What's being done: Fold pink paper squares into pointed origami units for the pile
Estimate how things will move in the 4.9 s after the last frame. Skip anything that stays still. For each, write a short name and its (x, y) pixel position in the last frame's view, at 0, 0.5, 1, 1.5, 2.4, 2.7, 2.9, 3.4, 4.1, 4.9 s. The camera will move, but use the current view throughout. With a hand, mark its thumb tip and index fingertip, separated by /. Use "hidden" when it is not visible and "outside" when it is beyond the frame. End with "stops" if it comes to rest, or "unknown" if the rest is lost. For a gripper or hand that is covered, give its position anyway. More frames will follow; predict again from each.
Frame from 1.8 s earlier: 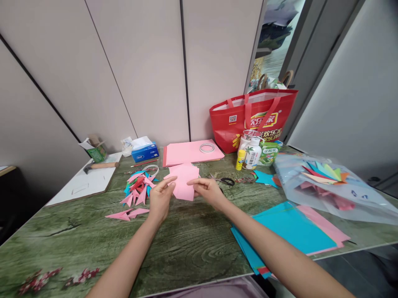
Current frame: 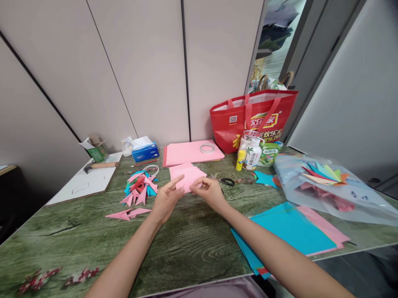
pink folded origami paper: (190, 180) (190, 180) (190, 180) (190, 180) (189, 181) (188, 181) (187, 183) (187, 186) (184, 189) (184, 187)
right hand: (190, 188)/(193, 188) (191, 188)/(189, 188) (190, 190)/(189, 186) (190, 190)/(189, 186) (190, 192)/(194, 185) (195, 188)/(197, 182) (200, 181)/(199, 178) (195, 186)/(193, 182) (191, 195)/(187, 188) (190, 201)/(188, 193)

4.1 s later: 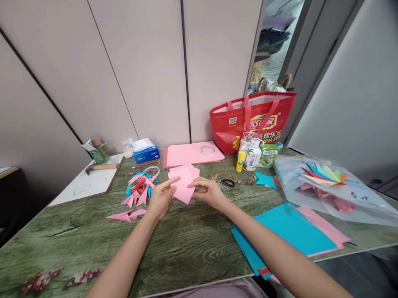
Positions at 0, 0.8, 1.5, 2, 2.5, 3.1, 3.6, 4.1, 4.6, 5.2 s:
pink folded origami paper: (185, 190) (185, 188) (187, 183) stops
left hand: (180, 187)/(180, 178) (182, 192)/(182, 179) (188, 195)/(185, 179) (187, 194)/(185, 178) (187, 195)/(185, 178) stops
right hand: (191, 196)/(188, 189) (190, 201)/(188, 194) (191, 191)/(196, 186) (190, 194)/(193, 188) stops

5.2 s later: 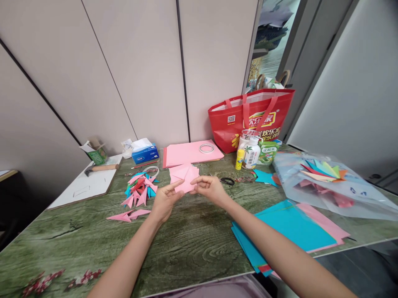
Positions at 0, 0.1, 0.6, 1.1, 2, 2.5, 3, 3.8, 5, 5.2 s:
pink folded origami paper: (185, 181) (185, 181) (185, 181) (187, 187) (190, 197) (190, 194) (190, 184) (184, 187) stops
left hand: (187, 193)/(185, 181) (186, 193)/(184, 181) (185, 191)/(182, 180) (180, 187)/(178, 178) (189, 192)/(189, 198) (184, 187)/(186, 188) (188, 192)/(188, 178) (181, 189)/(181, 177) (184, 192)/(185, 179) (186, 193)/(186, 179)
right hand: (193, 188)/(192, 186) (193, 188)/(192, 185) (194, 186)/(192, 183) (197, 184)/(191, 183) (194, 190)/(188, 188) (193, 190)/(190, 188) (194, 184)/(196, 185) (192, 194)/(185, 192) (191, 189)/(191, 186) (191, 189)/(192, 187)

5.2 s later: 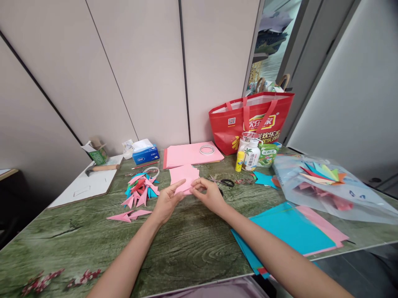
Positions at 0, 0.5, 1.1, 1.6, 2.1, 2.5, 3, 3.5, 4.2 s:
pink folded origami paper: (185, 185) (190, 190) (189, 186) (189, 186) (189, 186) (190, 189) (191, 192) (190, 191) (189, 187)
right hand: (192, 190)/(192, 188) (190, 196)/(188, 191) (191, 192)/(190, 187) (191, 192)/(190, 187) (191, 192)/(190, 187) (191, 195)/(190, 190) (191, 196)/(189, 192) (190, 197)/(189, 191) (190, 198)/(189, 177)

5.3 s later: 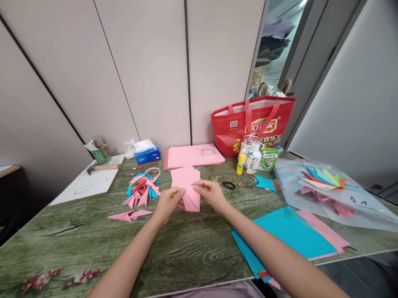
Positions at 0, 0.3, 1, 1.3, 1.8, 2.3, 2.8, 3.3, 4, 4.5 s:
pink folded origami paper: (192, 199) (191, 197) (189, 198) (188, 199) (190, 202) (193, 204) (195, 205) (196, 208) stops
left hand: (188, 191)/(188, 198) (190, 194)/(191, 200) (184, 187)/(188, 195) (185, 188)/(191, 195) (195, 202)/(193, 204) (200, 205)/(200, 204) (201, 206)/(201, 209) stops
right hand: (194, 188)/(193, 187) (194, 190)/(194, 184) (191, 196)/(185, 189) (189, 196)/(185, 188) (193, 189)/(188, 190) (194, 189)/(192, 190) (193, 188)/(191, 191) (192, 189)/(191, 193) (192, 190)/(194, 194) (193, 188)/(197, 196)

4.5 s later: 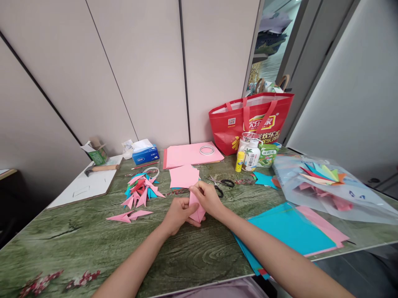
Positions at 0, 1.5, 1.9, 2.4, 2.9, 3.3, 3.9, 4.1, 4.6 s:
pink folded origami paper: (196, 207) (193, 203) (193, 202) (185, 191) (189, 193) (189, 195) (187, 193) (187, 193) (187, 198)
left hand: (201, 203)/(203, 210) (196, 198)/(196, 203) (198, 201)/(192, 208) (188, 192)/(187, 193) (189, 193)/(187, 196) (188, 192)/(188, 192) (185, 190)/(181, 188) (184, 190)/(179, 186) (187, 193)/(182, 189)
right hand: (192, 187)/(196, 195) (191, 189)/(195, 196) (191, 189)/(195, 194) (190, 189)/(192, 190) (192, 189)/(190, 182) (190, 194)/(190, 189) (191, 192)/(196, 186) (191, 191)/(197, 185) (190, 194)/(191, 191)

